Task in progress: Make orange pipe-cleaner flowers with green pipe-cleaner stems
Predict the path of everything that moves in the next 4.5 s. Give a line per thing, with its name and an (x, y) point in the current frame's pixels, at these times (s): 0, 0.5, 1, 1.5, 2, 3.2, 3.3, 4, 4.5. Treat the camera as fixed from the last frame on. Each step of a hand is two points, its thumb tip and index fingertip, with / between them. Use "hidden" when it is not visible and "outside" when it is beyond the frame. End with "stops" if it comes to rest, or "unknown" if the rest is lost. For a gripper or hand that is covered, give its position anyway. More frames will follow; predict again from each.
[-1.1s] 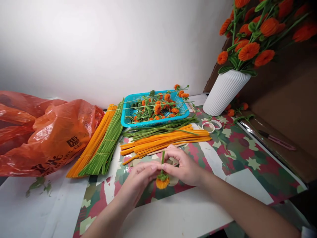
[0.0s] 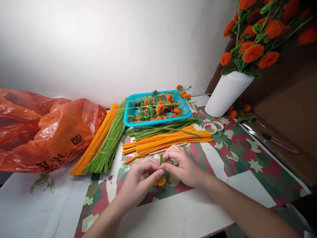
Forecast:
orange pipe-cleaner flower with green stem: (160, 179) (156, 188) (156, 186) (158, 186) (157, 199) (151, 188) (150, 197) (148, 205) (150, 202)
left hand: (165, 170)/(165, 178) (165, 174)/(169, 184) (163, 172)/(164, 182) (166, 173)/(166, 174) (165, 180)/(169, 194) (164, 170)/(163, 185) (164, 175)/(165, 190) (166, 177)/(164, 192) (165, 176)/(165, 189)
right hand: (160, 165)/(163, 168) (161, 167)/(167, 170) (162, 169)/(160, 171) (161, 169)/(166, 171) (164, 171)/(165, 173) (163, 167)/(163, 167) (163, 170)/(163, 169) (163, 174)/(164, 174) (165, 174)/(165, 173)

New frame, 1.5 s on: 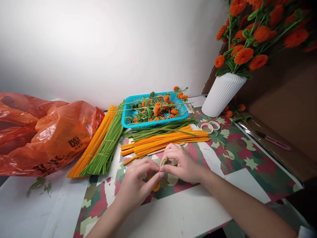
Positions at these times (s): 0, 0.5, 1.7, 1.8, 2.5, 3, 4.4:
orange pipe-cleaner flower with green stem: (157, 186) (156, 198) (149, 188) (149, 197) (146, 204) stops
left hand: (164, 173)/(164, 174) (163, 179)/(167, 193) (162, 170)/(161, 184) (162, 174)/(163, 189) (164, 177)/(162, 191) (163, 175)/(163, 188) (163, 178)/(162, 186)

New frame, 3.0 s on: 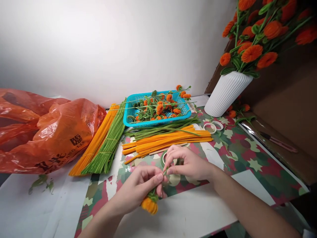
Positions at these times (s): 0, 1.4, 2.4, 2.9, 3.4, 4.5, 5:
orange pipe-cleaner flower with green stem: (151, 202) (149, 202) (151, 202) (151, 206) (151, 207) (142, 185) (158, 173)
left hand: (165, 176)/(165, 188) (166, 178)/(164, 186) (164, 172)/(163, 189) (167, 177)/(164, 188) (163, 175)/(163, 184) (143, 155)/(146, 157) (135, 160)/(140, 162)
right hand: (165, 174)/(165, 173) (164, 171)/(166, 175) (165, 171)/(163, 171) (164, 173)/(167, 179) (164, 169)/(171, 176) (164, 174)/(153, 164) (156, 187)/(152, 161)

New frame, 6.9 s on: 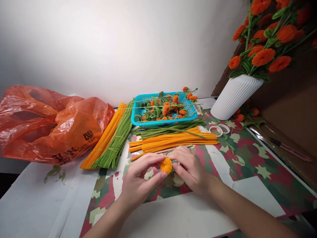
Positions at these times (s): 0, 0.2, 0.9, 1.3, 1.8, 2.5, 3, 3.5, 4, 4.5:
orange pipe-cleaner flower with green stem: (166, 166) (163, 161) (166, 163) (166, 163) (167, 163) (167, 162) (166, 164) (163, 156) (165, 161) (165, 162)
left hand: (165, 172)/(166, 159) (163, 168)/(161, 157) (161, 173)/(165, 171) (164, 172)/(164, 169) (163, 171)/(167, 168) (164, 168)/(164, 164) (164, 165)/(160, 160) (162, 160)/(158, 152) (167, 171)/(162, 162) (167, 169)/(165, 159)
right hand: (173, 165)/(167, 165) (172, 168)/(172, 161) (172, 165)/(168, 162) (171, 163)/(170, 163) (171, 165)/(172, 163) (170, 164)/(173, 162) (168, 167)/(174, 161) (172, 160)/(176, 155) (174, 164)/(172, 168) (176, 167)/(167, 169)

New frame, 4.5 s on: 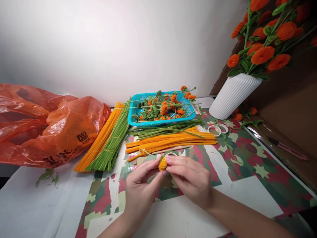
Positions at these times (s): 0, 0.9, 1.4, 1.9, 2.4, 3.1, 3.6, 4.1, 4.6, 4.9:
left hand: (164, 171)/(163, 160) (165, 169)/(165, 161) (164, 165)/(164, 159) (164, 166)/(164, 163) (156, 159)/(159, 158) (160, 161)/(164, 160) (160, 162)/(164, 162) (161, 161)/(164, 162) (160, 169)/(157, 163) (161, 169)/(158, 164)
right hand: (173, 169)/(164, 171) (173, 164)/(168, 171) (168, 168)/(161, 165) (165, 166)/(162, 167) (163, 173)/(168, 158) (159, 173)/(159, 156) (161, 169)/(157, 157) (162, 168)/(157, 159) (162, 168)/(161, 162) (164, 165)/(163, 159)

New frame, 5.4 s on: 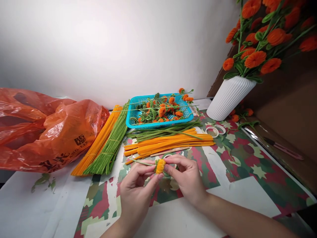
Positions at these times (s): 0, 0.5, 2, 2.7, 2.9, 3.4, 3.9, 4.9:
orange pipe-cleaner flower with green stem: (159, 166) (160, 166) (165, 171) (167, 171) (167, 173) (167, 171) (160, 166) (161, 161)
left hand: (161, 175)/(156, 172) (160, 173)/(158, 170) (161, 167)/(164, 172) (159, 167)/(162, 160) (161, 171)/(161, 160) (165, 173)/(161, 160) (155, 165)/(157, 160) (157, 165)/(155, 159)
right hand: (162, 166)/(162, 162) (163, 167)/(163, 166) (157, 187)/(155, 164) (158, 184)/(157, 171) (158, 183)/(157, 174) (158, 185)/(155, 169) (160, 176)/(159, 158) (158, 172)/(159, 153)

